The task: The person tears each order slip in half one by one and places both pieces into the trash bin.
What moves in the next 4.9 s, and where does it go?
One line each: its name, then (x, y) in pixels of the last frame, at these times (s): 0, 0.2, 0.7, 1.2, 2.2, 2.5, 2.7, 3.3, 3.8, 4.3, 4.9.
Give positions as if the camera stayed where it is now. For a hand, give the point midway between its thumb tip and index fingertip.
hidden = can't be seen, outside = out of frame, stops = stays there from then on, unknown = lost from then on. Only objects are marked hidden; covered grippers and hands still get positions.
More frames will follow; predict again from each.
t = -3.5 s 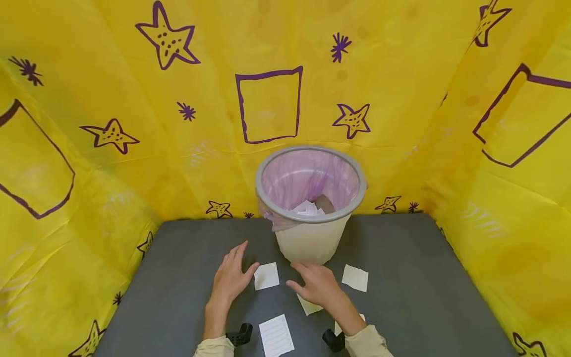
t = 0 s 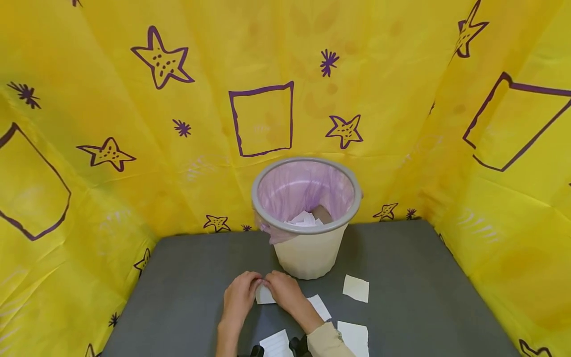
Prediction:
white paper order slip: (264, 294) (269, 289) (288, 280) (302, 276) (316, 274) (335, 273) (350, 273) (374, 266) (388, 244) (397, 206) (355, 189)
torn white paper half: hidden hidden hidden hidden (284, 275) (265, 276) (251, 283) (238, 270) (226, 242) (219, 208) (260, 191)
left hand: (257, 284) (262, 277) (279, 267) (288, 263) (280, 261) (259, 262) (245, 269) (231, 261) (221, 233) (215, 199) (258, 181)
right hand: (262, 288) (265, 279) (284, 267) (296, 260) (308, 258) (326, 259) (340, 260) (366, 252) (380, 230) (386, 194) (346, 176)

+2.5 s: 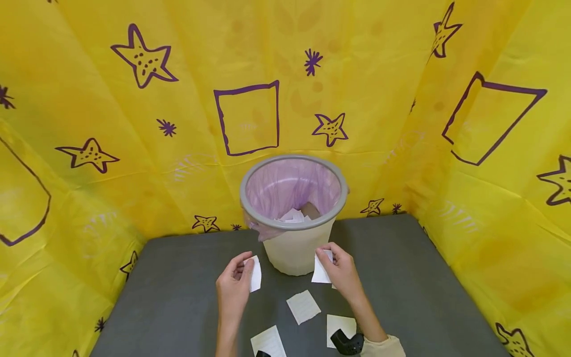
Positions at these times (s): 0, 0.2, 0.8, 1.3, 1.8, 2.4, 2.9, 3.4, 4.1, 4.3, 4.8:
white paper order slip: (322, 268) (336, 267) (360, 260) (372, 238) (379, 200) (340, 185) (310, 186) hidden hidden hidden hidden
torn white paper half: (254, 274) (240, 281) (227, 269) (214, 241) (206, 207) (247, 189) (283, 185) hidden hidden hidden hidden
left hand: (247, 260) (234, 268) (220, 260) (209, 232) (201, 198) (245, 179) (281, 176) (278, 173) (257, 175) (245, 175) (224, 206)
right hand: (314, 255) (328, 255) (352, 247) (365, 225) (370, 189) (331, 173) (301, 175) (302, 173) (328, 169) (339, 169) (357, 189)

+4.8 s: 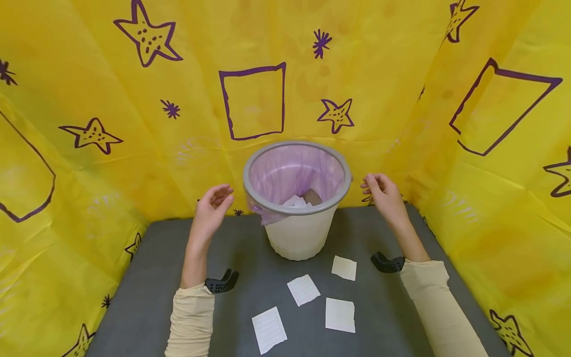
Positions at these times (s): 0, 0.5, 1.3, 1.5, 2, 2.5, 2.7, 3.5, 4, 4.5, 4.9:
left hand: (228, 192) (229, 217) (234, 234) (228, 237) unknown
right hand: (362, 178) (355, 210) (352, 224) (356, 228) (359, 235) (353, 238) (349, 241) (326, 250) (315, 256) (309, 265) (304, 281)

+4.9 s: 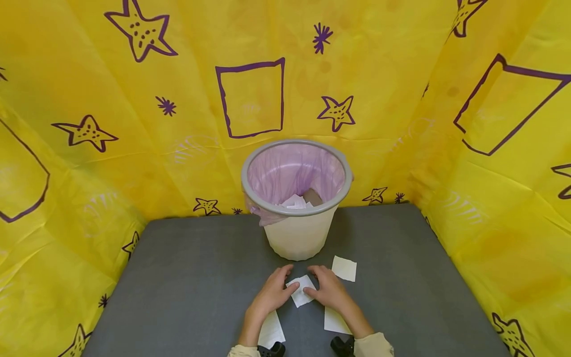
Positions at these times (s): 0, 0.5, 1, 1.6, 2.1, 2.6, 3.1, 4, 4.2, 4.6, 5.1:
white paper order slip: (302, 291) (301, 290) (301, 295) (306, 286) (304, 278) (303, 272) (304, 271) (341, 262) (339, 263) (347, 260) (362, 243)
torn white paper half: hidden hidden hidden hidden hidden hidden hidden (252, 271) (252, 271) (247, 272) (228, 251)
left hand: (293, 278) (296, 293) (296, 295) (297, 278) (297, 270) (295, 261) (290, 256) (249, 263) (250, 265) (245, 265) (224, 244)
right hand: (303, 283) (300, 292) (302, 296) (300, 277) (300, 269) (301, 262) (303, 258) (336, 252) (334, 252) (344, 251) (358, 233)

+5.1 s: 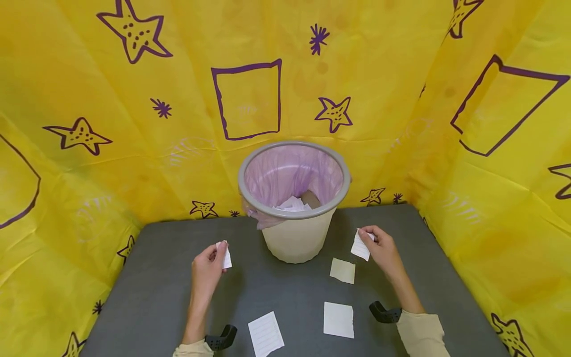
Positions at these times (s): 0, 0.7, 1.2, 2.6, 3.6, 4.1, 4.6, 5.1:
white paper order slip: (361, 245) (362, 202) (354, 189) hidden hidden hidden hidden hidden
torn white paper half: (225, 255) (212, 216) (212, 198) hidden hidden hidden hidden hidden
left hand: (221, 248) (209, 206) (208, 186) (261, 165) (219, 204) (230, 235) (239, 254) (262, 267)
right hand: (357, 235) (356, 192) (347, 176) (310, 166) (356, 195) (353, 225) (340, 246) (330, 262)

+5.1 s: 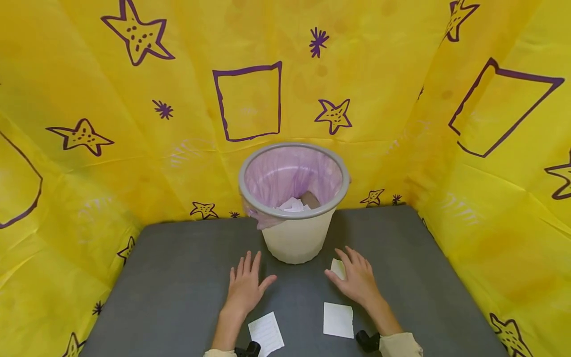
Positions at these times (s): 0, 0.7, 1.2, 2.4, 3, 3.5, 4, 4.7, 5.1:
white paper order slip: (339, 270) (339, 270) (339, 270) (339, 270) (342, 270) (344, 275) (332, 274) (315, 269) (317, 268)
left hand: (262, 266) (271, 271) (289, 274) (331, 266) (334, 265) (337, 271) (324, 267) (309, 260) (301, 257)
right hand: (329, 261) (323, 267) (327, 268) (339, 273) (340, 273) (343, 275) (327, 268) (313, 261) (314, 257)

